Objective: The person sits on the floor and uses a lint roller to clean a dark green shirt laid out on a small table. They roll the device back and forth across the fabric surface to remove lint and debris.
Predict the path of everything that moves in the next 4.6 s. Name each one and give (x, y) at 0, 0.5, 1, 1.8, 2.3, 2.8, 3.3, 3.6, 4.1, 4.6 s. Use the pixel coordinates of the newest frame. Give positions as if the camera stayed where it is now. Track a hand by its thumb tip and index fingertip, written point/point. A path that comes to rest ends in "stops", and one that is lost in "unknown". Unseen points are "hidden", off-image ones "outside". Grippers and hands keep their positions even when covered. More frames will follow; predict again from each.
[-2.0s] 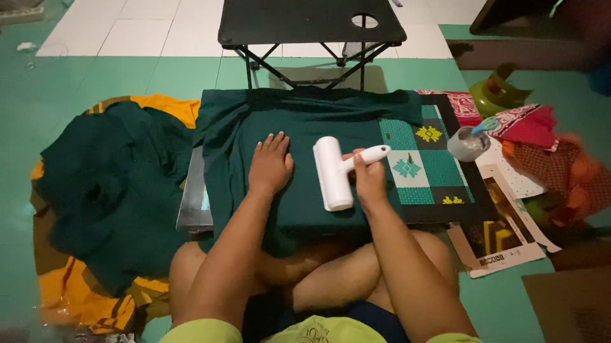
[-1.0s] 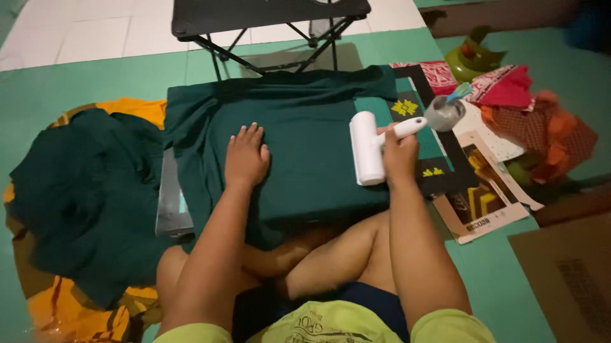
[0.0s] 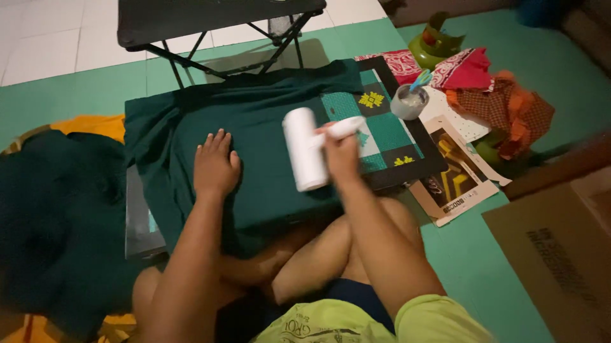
white lint roller: (310, 147) (331, 147) (276, 171) (275, 171) (358, 113) (367, 127) (363, 116) (297, 124) (325, 153) (281, 166)
dark green shirt: (263, 157) (263, 155) (256, 154) (255, 154) (265, 156) (263, 155) (264, 151) (257, 151) (258, 153) (250, 159)
left hand: (235, 154)/(228, 137) (233, 152)/(228, 136) (234, 153)/(229, 136) (235, 152)/(230, 135) (235, 152)/(232, 136) (232, 161)/(219, 146) (226, 140)/(215, 125) (242, 153)/(236, 139) (235, 163)/(232, 146) (233, 167)/(232, 143)
right hand: (325, 134)/(322, 131) (343, 131)/(339, 130) (284, 153)/(284, 151) (284, 151)/(283, 150) (351, 127)/(353, 121) (332, 135)/(333, 138) (329, 125)/(330, 126) (294, 116)/(296, 114) (333, 134)/(341, 129) (297, 139)/(299, 139)

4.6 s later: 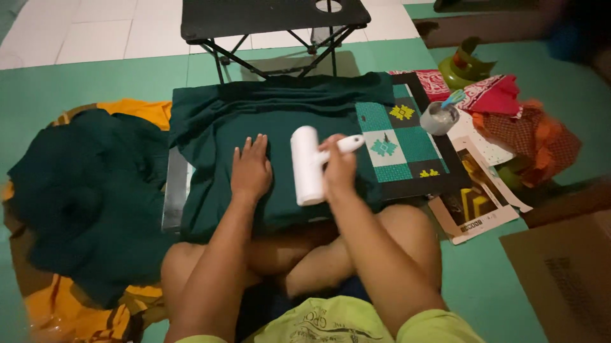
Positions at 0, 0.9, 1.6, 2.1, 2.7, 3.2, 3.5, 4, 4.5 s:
white lint roller: (311, 164) (324, 158) (370, 155) (306, 170) (324, 164) (367, 162) (381, 132) (385, 128) (341, 121)
dark green shirt: (281, 155) (278, 152) (286, 153) (277, 149) (281, 154) (287, 153) (287, 152) (290, 142) (281, 142)
left hand: (265, 160)/(266, 138) (263, 162)/(265, 144) (264, 163)/(265, 145) (263, 162)/(265, 144) (264, 161)/(265, 143) (265, 162)/(267, 144) (263, 160)/(266, 143) (247, 143)/(241, 128) (281, 178)/(284, 159)
right hand: (329, 141)/(331, 141) (334, 141)/(345, 135) (390, 135)/(396, 132) (325, 146)/(328, 148) (344, 144)/(347, 140) (383, 139)/(388, 139) (368, 166)/(362, 153) (355, 135)/(354, 135) (327, 127)/(331, 127)

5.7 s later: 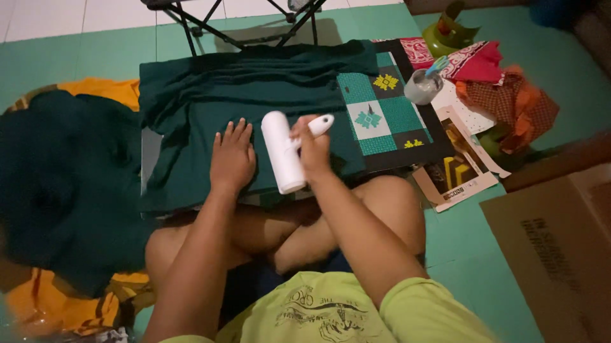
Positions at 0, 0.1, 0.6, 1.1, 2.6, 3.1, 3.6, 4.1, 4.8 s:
white lint roller: (286, 150) (290, 152) (372, 129) (298, 150) (380, 129) (366, 120) (370, 117) (361, 101) (375, 74)
dark green shirt: (258, 122) (258, 123) (268, 123) (260, 119) (262, 121) (262, 121) (271, 130) (262, 151) (281, 140)
left hand: (247, 146)/(250, 128) (249, 147)/(250, 128) (249, 149)/(250, 129) (249, 148)/(250, 128) (252, 149)/(252, 128) (276, 154)/(264, 130) (281, 194)/(271, 160) (263, 197)/(263, 194) (291, 86)/(276, 67)
right hand: (300, 117)/(298, 128) (306, 120)/(306, 124) (392, 100)/(392, 103) (317, 121)/(315, 126) (368, 117)/(370, 125) (339, 140)/(338, 135) (343, 135)/(339, 132) (344, 129)/(343, 125) (339, 84)/(337, 81)

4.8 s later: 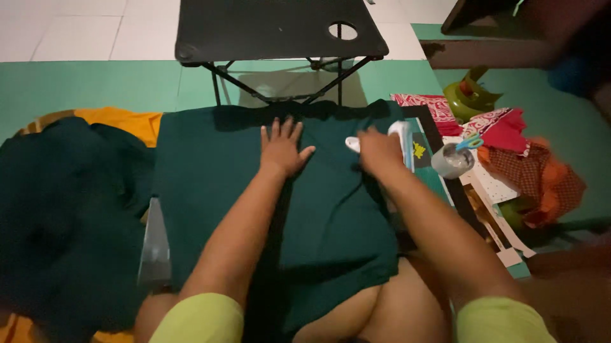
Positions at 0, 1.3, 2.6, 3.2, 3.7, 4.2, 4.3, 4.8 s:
white lint roller: (401, 143) (444, 117) (404, 135) (349, 176) (337, 190) (350, 193) (346, 193) (335, 189)
dark green shirt: (296, 200) (301, 192) (310, 190) (304, 197) stops
left hand: (313, 148)/(299, 126) (201, 158)/(184, 141) (200, 152)/(180, 136) (163, 153)/(146, 155) (150, 133)/(141, 132) (288, 163)/(274, 136) (257, 156)/(241, 133) (222, 149)/(206, 129)
right hand: (363, 148)/(360, 144) (410, 103)/(408, 109) (368, 128)/(364, 129) (383, 137)/(375, 135) (373, 156)/(356, 153) (381, 159)/(367, 158) (378, 159)/(364, 157) (377, 158)/(360, 155)

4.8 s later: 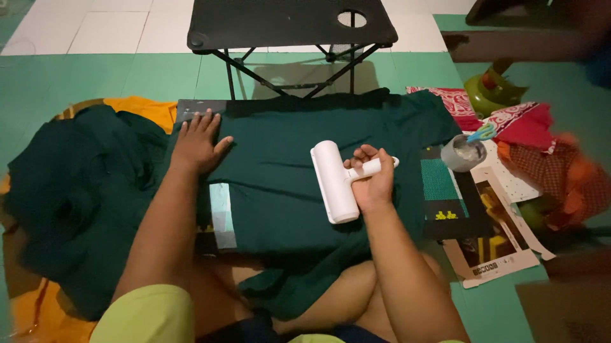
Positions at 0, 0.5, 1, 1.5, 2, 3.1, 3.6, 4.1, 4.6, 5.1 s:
white lint roller: (339, 180) (339, 178) (352, 177) (342, 174) (347, 160) (294, 135) (288, 130) (217, 142) (208, 138) (275, 147)
dark green shirt: (305, 191) (305, 188) (311, 187) (313, 190) (326, 193) stops
left hand: (231, 137)/(218, 118) (180, 138)/(174, 141) (182, 132)/(167, 115) (284, 191)/(282, 166) (319, 187)/(341, 204) (279, 131)/(275, 128) (281, 116)/(272, 120) (202, 133)/(199, 142) (178, 131)/(184, 138) (260, 134)/(262, 138)
right hand: (382, 149)/(365, 146) (381, 148)/(363, 147) (396, 148)/(379, 147) (389, 149)/(372, 147) (371, 176)/(348, 156) (351, 159)/(354, 151) (351, 157)/(351, 150) (350, 157)/(350, 152) (350, 155)/(350, 151) (330, 169)/(329, 155)

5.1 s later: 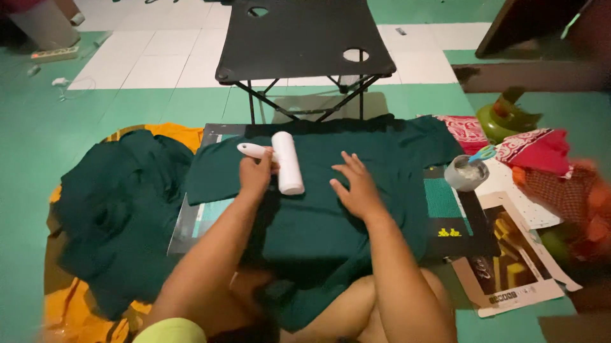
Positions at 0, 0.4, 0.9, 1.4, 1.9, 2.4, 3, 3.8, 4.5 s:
white lint roller: (284, 163) (210, 171) (245, 146) (201, 158) (246, 156) (185, 171) (303, 165) (247, 155) (216, 174)
left hand: (271, 151)/(273, 154) (189, 160)/(186, 169) (229, 137)/(223, 141) (186, 147)/(176, 156) (228, 143)/(229, 147) (168, 158)/(160, 166) (290, 151)/(286, 159) (232, 146)/(228, 149) (201, 163)/(193, 171)
right hand: (333, 183)/(333, 170) (324, 192)/(332, 170) (326, 192)/(333, 170) (326, 191)/(334, 169) (328, 190)/(334, 169) (327, 189)/(333, 169) (317, 202)/(333, 167) stops

